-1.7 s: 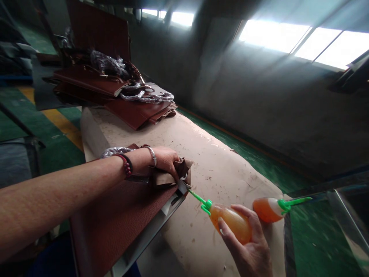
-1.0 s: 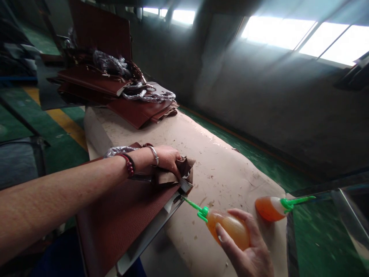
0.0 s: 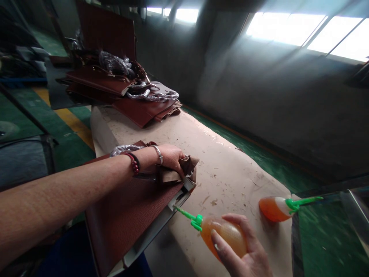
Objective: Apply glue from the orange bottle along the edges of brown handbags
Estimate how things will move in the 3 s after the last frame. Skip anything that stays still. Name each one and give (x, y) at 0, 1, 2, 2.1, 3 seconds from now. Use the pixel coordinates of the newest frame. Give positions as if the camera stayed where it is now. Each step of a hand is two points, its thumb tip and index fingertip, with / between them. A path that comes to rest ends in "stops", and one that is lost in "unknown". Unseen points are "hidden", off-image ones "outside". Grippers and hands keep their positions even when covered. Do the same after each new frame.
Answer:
orange glue bottle with green nozzle: (223, 237) (231, 225) (224, 233) (222, 235) (203, 250)
right hand: (217, 226)/(225, 220) (224, 216)/(232, 212) (218, 214)/(222, 217) (215, 216)/(220, 219) (199, 234)/(205, 231)

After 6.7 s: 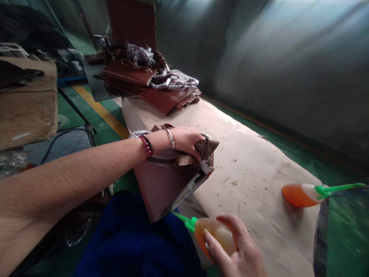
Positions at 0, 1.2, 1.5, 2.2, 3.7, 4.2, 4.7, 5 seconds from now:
orange glue bottle with green nozzle: (214, 238) (252, 221) (248, 212) (238, 199) (225, 212) (232, 215) (235, 211) (231, 206)
brown leather handbag with wrapped handles: (171, 177) (193, 147) (198, 150) (196, 149) (185, 158) (203, 154) (195, 149) (188, 155)
left hand: (202, 161)/(202, 155) (227, 132)/(215, 118) (223, 133)/(210, 121) (215, 136)/(207, 122) (194, 160)/(179, 140) (221, 149)/(200, 125) (192, 148)/(193, 127) unknown
right hand: (207, 231)/(215, 223) (246, 213)/(251, 204) (244, 203)/(249, 199) (232, 193)/(240, 191) (222, 203)/(228, 200) (228, 208)/(233, 204) (230, 201)/(235, 199) (226, 198)/(232, 196)

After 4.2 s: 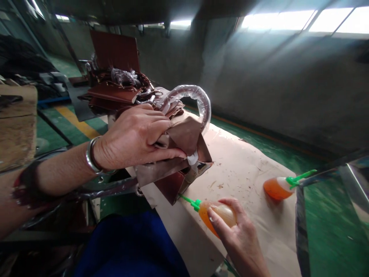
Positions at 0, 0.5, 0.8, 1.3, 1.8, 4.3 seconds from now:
orange glue bottle with green nozzle: (217, 216) (219, 211) (215, 208) (211, 210) (211, 209) (205, 220)
brown leather handbag with wrapped handles: (175, 160) (169, 156) (162, 162) (148, 176) (147, 179) (147, 181)
left hand: (187, 154)/(172, 135) (167, 156)/(165, 138) unknown
right hand: (211, 209)/(217, 205) (213, 202)/(220, 200) (209, 200)/(216, 198) (207, 201)/(213, 200) (205, 200)/(212, 199) (198, 215)/(207, 208)

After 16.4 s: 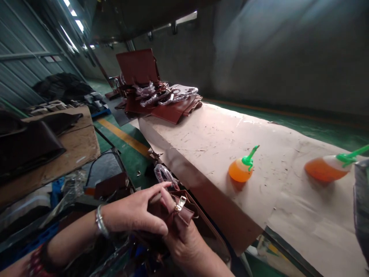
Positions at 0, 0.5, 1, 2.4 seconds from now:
brown leather handbag with wrapped handles: (173, 223) (179, 222) (177, 217) (188, 205)
left hand: (162, 232)/(175, 188) (183, 200)/(178, 205) (181, 195)/(184, 189) (192, 185)/(191, 169)
right hand: (158, 229)/(156, 191) (199, 205)/(191, 199) (194, 189)/(188, 192) (198, 174)/(195, 178)

